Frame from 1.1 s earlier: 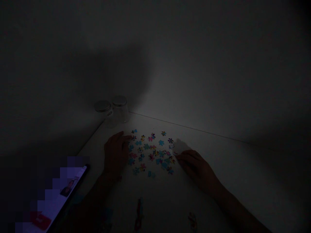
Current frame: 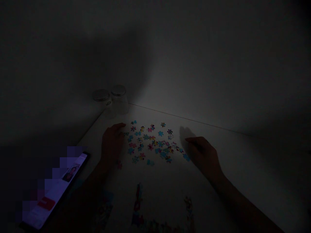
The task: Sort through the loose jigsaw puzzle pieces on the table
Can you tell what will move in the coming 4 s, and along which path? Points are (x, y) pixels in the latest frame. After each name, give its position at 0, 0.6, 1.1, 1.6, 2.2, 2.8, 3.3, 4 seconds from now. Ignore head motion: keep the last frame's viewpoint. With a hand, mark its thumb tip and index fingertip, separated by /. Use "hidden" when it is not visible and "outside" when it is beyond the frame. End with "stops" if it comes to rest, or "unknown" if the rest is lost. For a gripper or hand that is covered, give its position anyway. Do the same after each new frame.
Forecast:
left hand: (121, 134)/(124, 125) (133, 136)/(132, 128) (135, 138)/(132, 128) (133, 135)/(132, 129) (133, 135)/(132, 128) (133, 136)/(132, 128) (134, 134)/(132, 129) (130, 132)/(132, 128)
right hand: (190, 144)/(186, 141) (186, 145)/(182, 143) (185, 146)/(180, 144) (182, 149)/(177, 145) stops

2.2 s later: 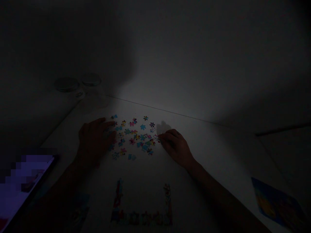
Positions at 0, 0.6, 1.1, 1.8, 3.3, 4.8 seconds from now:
dark blue patterned puzzle piece: (150, 151) (150, 151) (150, 151) (150, 151) (149, 157) (150, 160)
right hand: (163, 140)/(158, 138) (162, 140)/(158, 138) (162, 140)/(158, 138) (163, 141)/(158, 138) (153, 161)/(147, 152) (160, 144)/(156, 141)

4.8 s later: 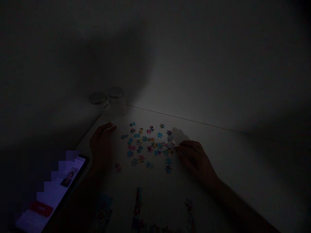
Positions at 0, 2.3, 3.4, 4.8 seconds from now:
right hand: (180, 153)/(175, 150) (189, 148)/(182, 145) (174, 162)/(168, 155) (191, 145)/(187, 143)

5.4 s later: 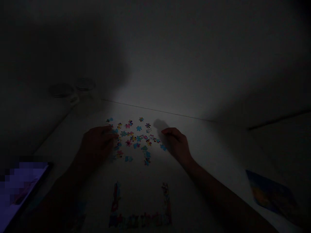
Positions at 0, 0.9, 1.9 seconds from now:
light blue puzzle piece: (163, 147) (163, 147) (144, 148)
left hand: (113, 140)/(117, 137) (118, 142)/(119, 135) (90, 130)/(96, 123)
right hand: (168, 137)/(163, 135) (161, 142)/(157, 139) (155, 155)/(148, 154)

